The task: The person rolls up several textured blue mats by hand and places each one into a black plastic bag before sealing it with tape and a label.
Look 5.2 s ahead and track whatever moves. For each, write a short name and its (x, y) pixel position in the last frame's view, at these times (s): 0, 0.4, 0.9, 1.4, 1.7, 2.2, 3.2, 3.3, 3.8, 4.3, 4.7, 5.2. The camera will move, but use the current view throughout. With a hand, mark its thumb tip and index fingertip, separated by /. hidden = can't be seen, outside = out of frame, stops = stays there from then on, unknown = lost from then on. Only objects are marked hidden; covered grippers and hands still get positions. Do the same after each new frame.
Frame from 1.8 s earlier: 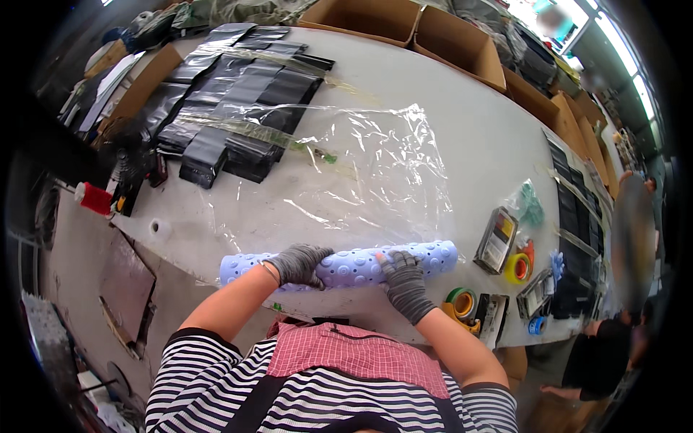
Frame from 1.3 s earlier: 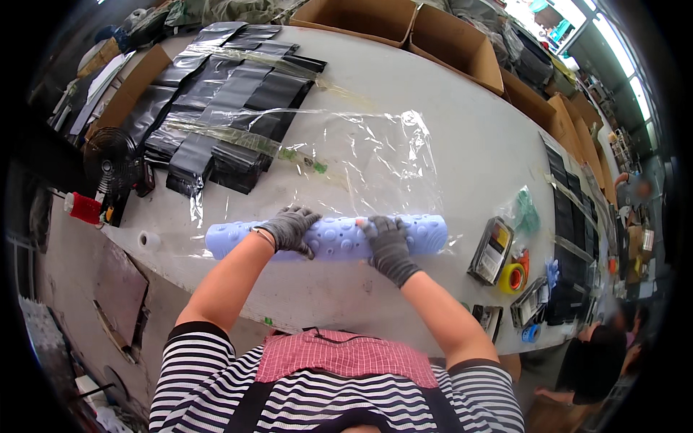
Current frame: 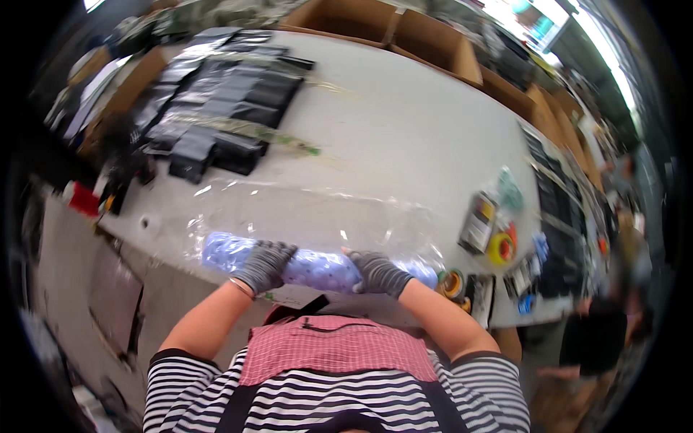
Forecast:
rolled blue textured mat: (319, 268) (339, 240) (310, 237) (297, 232) (295, 230) (307, 221) (315, 230) (295, 231) (301, 246) (346, 179) (330, 195) (380, 236)
clear plastic bag: (319, 233) (343, 225) (312, 228) (300, 223) (293, 217) (310, 207) (316, 216) (300, 228) (279, 216) (342, 176) (325, 192) (375, 224)
left hand: (283, 279)/(293, 248) (307, 260)/(319, 222) (294, 263)/(310, 235) (298, 264)/(316, 235) (296, 264)/(314, 237) (300, 265)/(317, 236) (299, 265)/(315, 235) (298, 264)/(313, 234) (201, 185)/(199, 181) (286, 193)/(290, 166) (230, 268)/(229, 247) (191, 174)/(191, 165)
right hand: (353, 291)/(345, 254) (362, 269)/(361, 232) (368, 238)/(364, 231) (350, 217)/(352, 216) (369, 157)/(368, 152) (485, 258)/(482, 258) (452, 238)/(457, 237) (410, 245)/(421, 234) (368, 292)/(377, 251) (370, 232)/(375, 192) (341, 219)/(349, 202) (388, 288)/(411, 264)

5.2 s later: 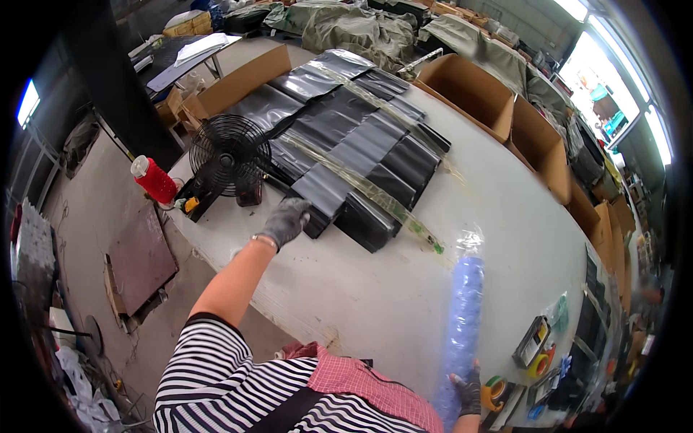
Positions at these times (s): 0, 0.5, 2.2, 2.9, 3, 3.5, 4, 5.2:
rolled blue textured mat: (462, 336) (467, 331) (470, 328) (532, 304) (532, 304) (532, 304) (506, 332) (477, 383)
clear plastic bag: (463, 325) (468, 320) (473, 318) (539, 293) (539, 293) (539, 293) (510, 325) (480, 384)
black plastic mailer bag: hidden (306, 129) hidden (423, 141) (448, 175) (434, 234) (430, 239) (452, 246)
left hand: (304, 217)/(306, 206) (291, 167)/(292, 164) unknown
right hand: (449, 377)/(471, 360) (448, 376)/(479, 362) (445, 363)/(476, 352) (481, 139)/(473, 137) (490, 180)/(475, 183) (429, 287)/(427, 288) (446, 361)/(477, 341) (427, 408)/(423, 384)

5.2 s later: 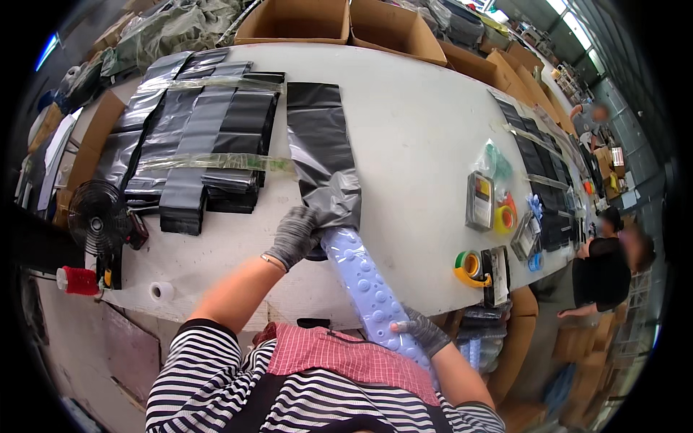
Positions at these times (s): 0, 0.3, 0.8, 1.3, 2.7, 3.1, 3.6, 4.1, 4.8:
rolled blue textured mat: (370, 294) (375, 276) (327, 190) (333, 295) hidden hidden hidden hidden hidden
clear plastic bag: (370, 294) (375, 275) (327, 190) (333, 294) hidden hidden hidden hidden hidden
black plastic mailer bag: (323, 160) (319, 150) (318, 107) (350, 203) (333, 180) (356, 183) (363, 176) (359, 180) (355, 185)
small white packet: hidden hidden hidden hidden (466, 212) (477, 217) (342, 278) hidden hidden
left hand: (314, 229)/(319, 218) (324, 236)/(324, 230) (310, 173)/(310, 169) (305, 288)/(313, 284) (294, 273)/(294, 269) (320, 270)/(317, 253) (344, 267)/(344, 260) (332, 267)/(326, 258) (320, 265)/(319, 269)
right hand: (397, 327)/(384, 303) (383, 300)/(380, 276) (338, 170)/(360, 165) (357, 283)/(351, 285) (470, 213)/(470, 212) (481, 215)/(480, 214) (354, 268)/(355, 271) (364, 272)/(364, 266) (330, 283)/(331, 276)

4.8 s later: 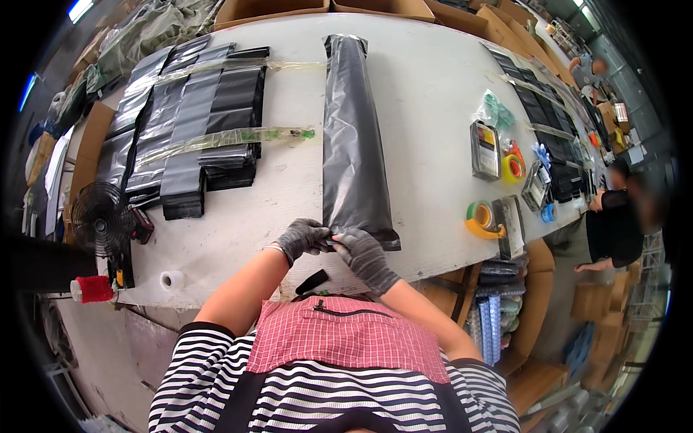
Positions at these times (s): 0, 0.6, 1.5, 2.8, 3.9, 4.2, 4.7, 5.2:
white shipping label: (513, 229) (513, 229) (513, 229) (513, 229) (502, 228) (508, 222) (460, 205) (426, 205)
left hand: (328, 229)/(328, 234) (324, 230)/(323, 233) (339, 222)/(348, 210) (346, 247)/(332, 207) (340, 245)/(337, 205) (344, 239)/(341, 202) (447, 224)/(439, 221) (399, 226)/(398, 214)
right hand: (339, 246)/(339, 238) (390, 309)/(393, 305) (395, 220)/(394, 218) (433, 210)/(433, 205) (496, 239)/(501, 238) (506, 232)/(508, 231) (459, 229)/(460, 228) (433, 229)/(424, 237)

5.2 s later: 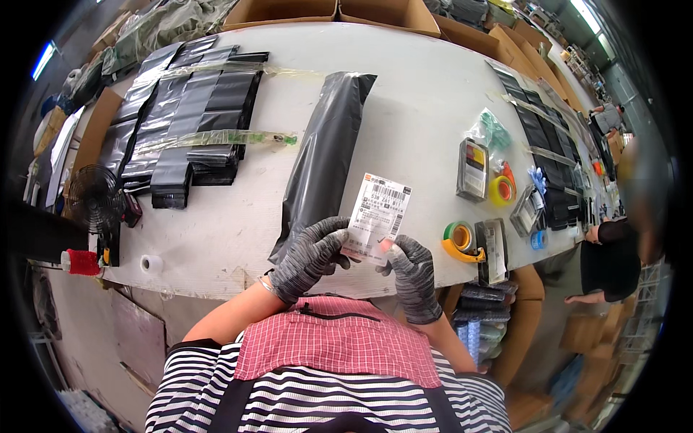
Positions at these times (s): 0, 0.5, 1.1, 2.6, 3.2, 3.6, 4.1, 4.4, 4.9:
black plastic mailer bag: (324, 162) (324, 162) (324, 162) (324, 162) (324, 162) (338, 165) (313, 160) stops
white shipping label: (377, 218) (346, 209) (345, 209) (323, 139) (335, 154) (344, 145) (310, 158) (314, 153) (314, 153)
orange tape dispenser with green tape: (461, 242) (461, 242) (461, 242) (461, 242) (461, 242) (461, 242) (452, 246) (427, 250) (328, 275)
left hand: (350, 236)/(355, 225) (338, 252)/(330, 196) (336, 248)/(331, 196) (295, 147)/(297, 139) (324, 200)/(327, 187) (358, 175)/(359, 150) (303, 247)/(309, 236) (342, 235)/(345, 237) (323, 249)/(331, 262)
right hand: (387, 244)/(380, 251) (372, 250)/(363, 251) (369, 259)/(365, 256) (430, 342)/(434, 344) (402, 357)/(406, 357) (442, 290)/(442, 296) (458, 248)/(458, 255) (430, 257)/(432, 243) (347, 299)/(363, 264)

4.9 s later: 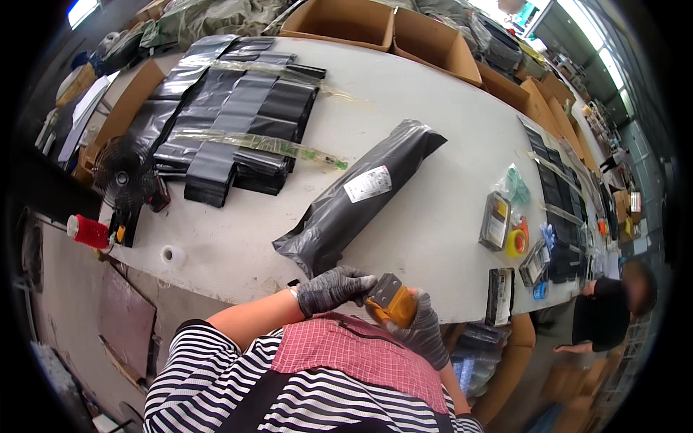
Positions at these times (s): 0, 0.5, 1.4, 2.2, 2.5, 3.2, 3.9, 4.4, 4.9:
black plastic mailer bag: (360, 195) (366, 196) (346, 161) (338, 170) (350, 167) (339, 176) (519, 69) hidden hidden
white shipping label: (367, 184) (370, 186) hidden (347, 175) (344, 172) (335, 165) hidden hidden hidden
orange tape dispenser with green tape: (391, 302) (383, 294) (362, 274) (333, 245) (362, 259) (418, 264) stops
left hand: (375, 277)/(375, 289) (313, 242)/(311, 215) (289, 241)/(285, 198) (300, 249)/(298, 209) (318, 255)/(329, 242) (348, 230)/(354, 226) (501, 80)/(486, 65) (309, 241)/(312, 233) (327, 252)/(331, 248)
right hand: (385, 324)/(404, 294) (386, 311)/(400, 290) (365, 292)/(377, 261) (348, 260)/(346, 230) (357, 261)/(363, 252) (373, 271)/(372, 250) (534, 113)/(521, 103) (450, 245)/(444, 243) (425, 316)/(423, 313)

